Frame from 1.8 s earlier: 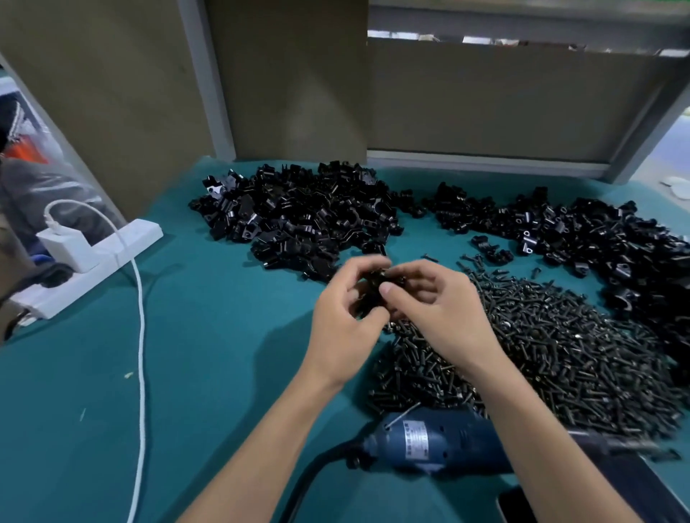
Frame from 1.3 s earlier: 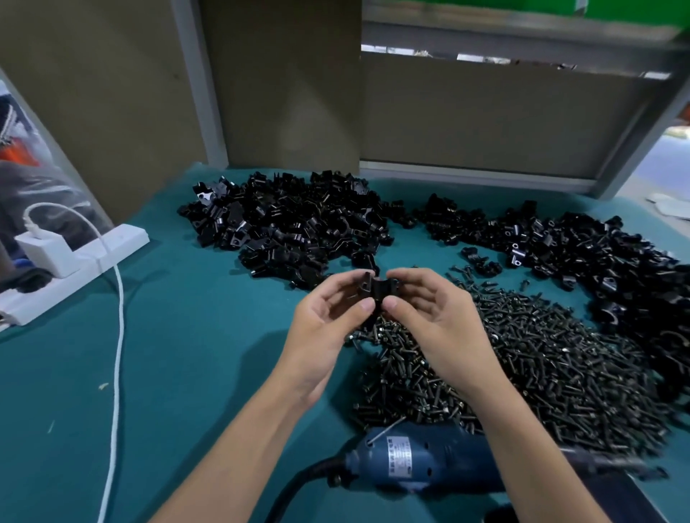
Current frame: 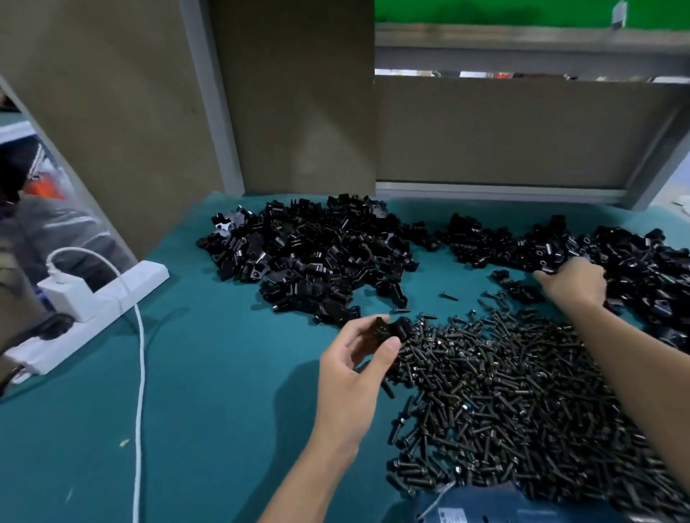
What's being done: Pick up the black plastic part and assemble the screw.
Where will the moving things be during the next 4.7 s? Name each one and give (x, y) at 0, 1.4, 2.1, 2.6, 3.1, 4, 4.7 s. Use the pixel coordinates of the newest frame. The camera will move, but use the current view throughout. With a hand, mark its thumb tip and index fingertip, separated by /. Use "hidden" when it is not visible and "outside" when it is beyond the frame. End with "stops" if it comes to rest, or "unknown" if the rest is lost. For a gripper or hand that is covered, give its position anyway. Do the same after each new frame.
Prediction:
black plastic bracket: (388, 332) (419, 371) (411, 360) (387, 350) (398, 357) (418, 360) (413, 360)
black plastic clamp half: hidden (423, 344) (421, 345) (395, 338) (407, 346) (423, 352) (420, 352)
dark metal screw: hidden hidden hidden hidden (424, 363) (422, 337) (415, 339)
left hand: (398, 340)/(393, 318) (420, 359)/(418, 337) (409, 352)/(414, 336) (382, 336)/(390, 332) (393, 343)/(398, 337) (414, 357)/(417, 347) (412, 357)/(410, 344)
right hand: (534, 272)/(557, 292) (427, 359)/(426, 319) (435, 343)/(427, 319) (417, 383)/(427, 356) (439, 376)/(426, 364) (440, 336)/(432, 327) (443, 341)/(428, 310)

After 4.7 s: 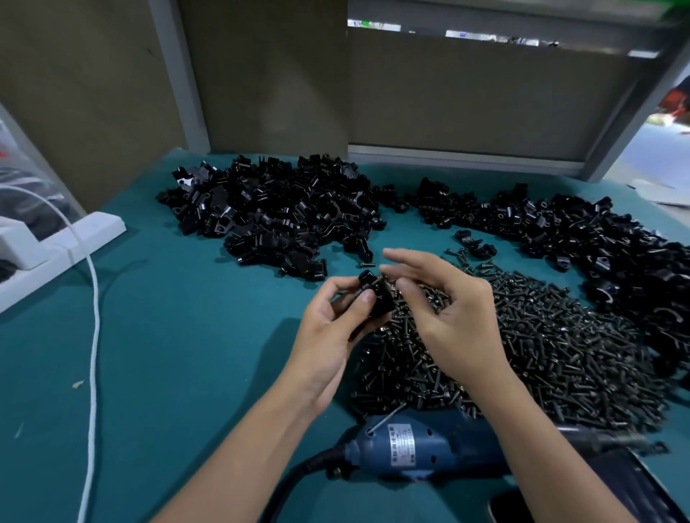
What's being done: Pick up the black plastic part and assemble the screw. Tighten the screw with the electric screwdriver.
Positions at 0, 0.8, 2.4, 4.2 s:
black plastic bracket: (373, 299) (336, 285) (342, 284) (319, 280)
black plastic clamp half: (379, 291) (344, 277) (349, 274) (326, 275)
dark metal screw: (375, 279) (330, 262) (333, 260) hidden
blue electric screwdriver: (461, 445) (461, 445) (461, 445) (529, 192)
left hand: (372, 294)/(372, 285) (329, 274)/(333, 273) (330, 270)/(344, 263) (335, 285)/(325, 271)
right hand: (402, 280)/(388, 249) (474, 274)/(473, 286) (389, 286)/(376, 222) (536, 151)/(533, 178)

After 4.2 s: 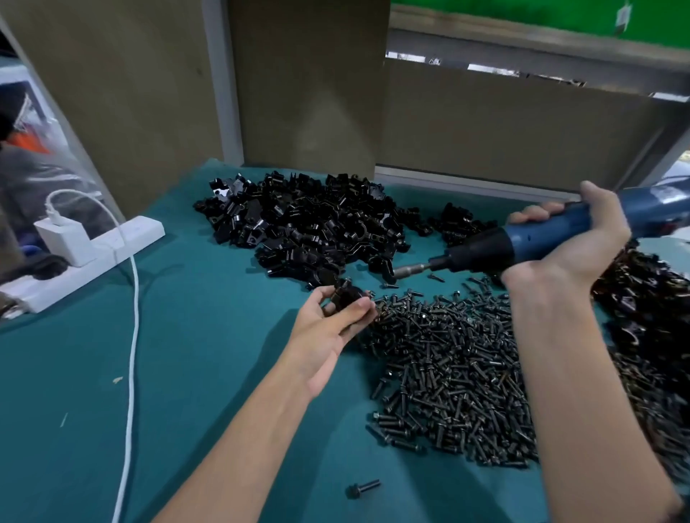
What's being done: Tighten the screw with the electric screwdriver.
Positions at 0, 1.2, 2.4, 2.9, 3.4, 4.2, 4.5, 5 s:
black plastic bracket: (347, 299) (369, 319) (370, 335) (368, 334) (371, 338) (370, 339) (379, 351) (367, 331)
black plastic clamp half: (355, 294) (379, 313) (380, 332) (378, 330) (381, 334) (380, 335) (391, 346) (378, 328)
blue electric screwdriver: (561, 232) (544, 260) (537, 271) (533, 272) (532, 282) (535, 279) (548, 272) (583, 277)
left hand: (364, 305)/(352, 290) (394, 339)/(388, 302) (392, 359)/(389, 327) (391, 356)/(387, 324) (391, 362)/(390, 329) (393, 360)/(388, 329) (398, 373)/(402, 337) (384, 352)/(386, 319)
right hand: (570, 194)/(565, 219) (551, 223)/(540, 234) (537, 237)/(529, 248) (533, 239)/(524, 249) (540, 250)/(530, 261) (536, 246)/(526, 258) (553, 245)/(536, 242) (598, 255)/(576, 242)

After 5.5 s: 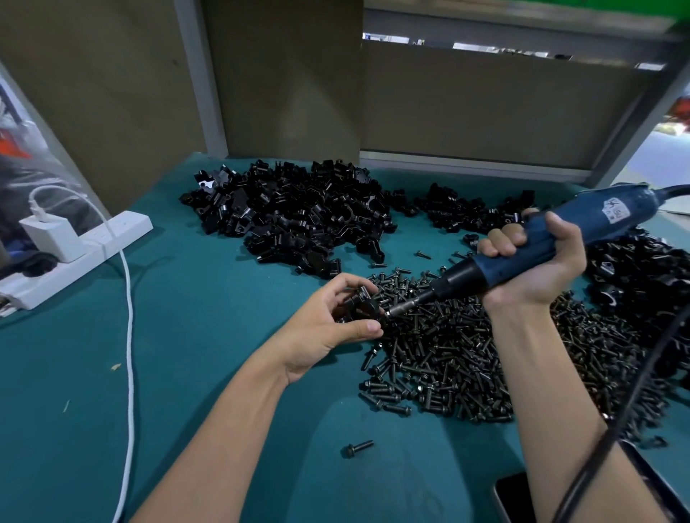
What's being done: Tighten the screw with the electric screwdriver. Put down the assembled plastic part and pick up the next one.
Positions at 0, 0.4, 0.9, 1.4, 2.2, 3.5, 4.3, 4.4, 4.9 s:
black plastic bracket: (361, 307) (361, 307) (362, 306) (362, 308) (355, 304) (225, 313) (183, 350) stops
black plastic clamp half: (371, 304) (371, 304) (371, 302) (371, 304) (364, 299) (229, 305) (202, 330) stops
blue electric screwdriver: (537, 243) (540, 245) (536, 248) (530, 254) (520, 255) (585, 228) (524, 465) (514, 473) (489, 408)
left hand: (383, 331)/(380, 293) (384, 329)/(381, 291) (382, 331)/(382, 291) (382, 329)/(383, 291) (372, 325)/(374, 288) (236, 335)/(242, 298) (384, 450)/(397, 417) (390, 411)/(389, 407) (408, 343)/(407, 350)
right hand: (537, 219)/(524, 218) (545, 222)/(527, 221) (541, 226)/(525, 229) (541, 231)/(526, 234) (528, 231)/(514, 236) (544, 266)/(525, 236) (510, 454)/(485, 394) (505, 464)/(473, 406) (488, 448)/(464, 384)

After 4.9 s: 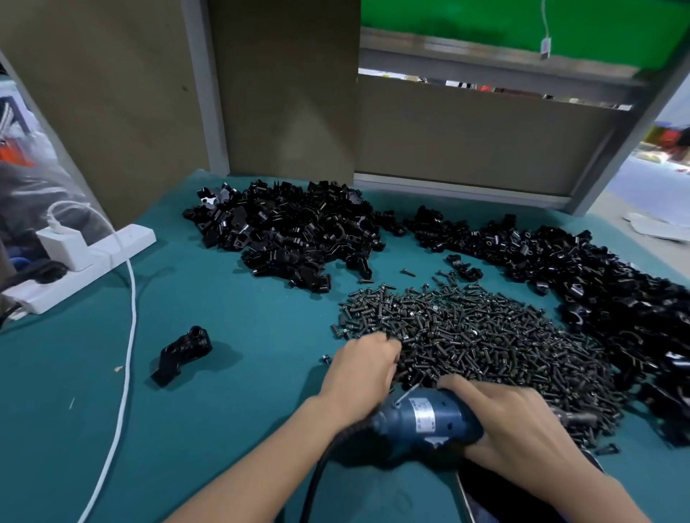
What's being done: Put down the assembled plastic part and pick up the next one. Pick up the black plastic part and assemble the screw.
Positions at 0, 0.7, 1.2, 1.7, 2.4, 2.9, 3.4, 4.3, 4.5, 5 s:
blue electric screwdriver: (466, 418) (450, 432) (415, 437) (423, 438) stops
black smartphone: (515, 496) (515, 496) (515, 496) hidden hidden hidden hidden hidden (612, 492) (612, 492)
left hand: (389, 354)/(389, 361) (338, 335)/(348, 338) (329, 331)/(336, 333) unknown
right hand: (456, 451)/(437, 392) (462, 475)/(414, 394) (414, 488)/(389, 391) unknown

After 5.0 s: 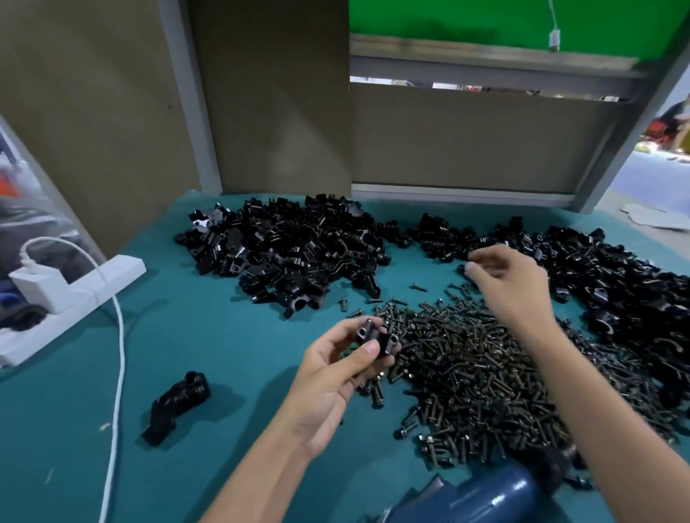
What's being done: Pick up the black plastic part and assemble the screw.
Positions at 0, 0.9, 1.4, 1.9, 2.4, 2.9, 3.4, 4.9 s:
black plastic bracket: (376, 339) (363, 336) (365, 339) (365, 343) (360, 339) (360, 339) (360, 337) (352, 340)
black plastic clamp half: hidden (414, 278) (370, 320) (371, 326) (369, 325) (367, 327) (366, 325) (360, 329)
dark metal screw: hidden hidden hidden hidden hidden (413, 296) (379, 325) (343, 311)
left hand: (378, 347)/(384, 322) (367, 335)/(366, 320) (368, 337)/(365, 315) (362, 335)/(369, 322) (357, 330)/(364, 324) (355, 326)/(364, 321) (353, 326)/(361, 319) (350, 329)/(350, 320)
right hand: (465, 262)/(465, 256) (426, 281)/(411, 280) (380, 320)/(373, 318) (383, 321)/(372, 327) (451, 294)/(440, 289) (412, 290)/(417, 286) (379, 329)/(387, 327) (489, 327)/(483, 329)

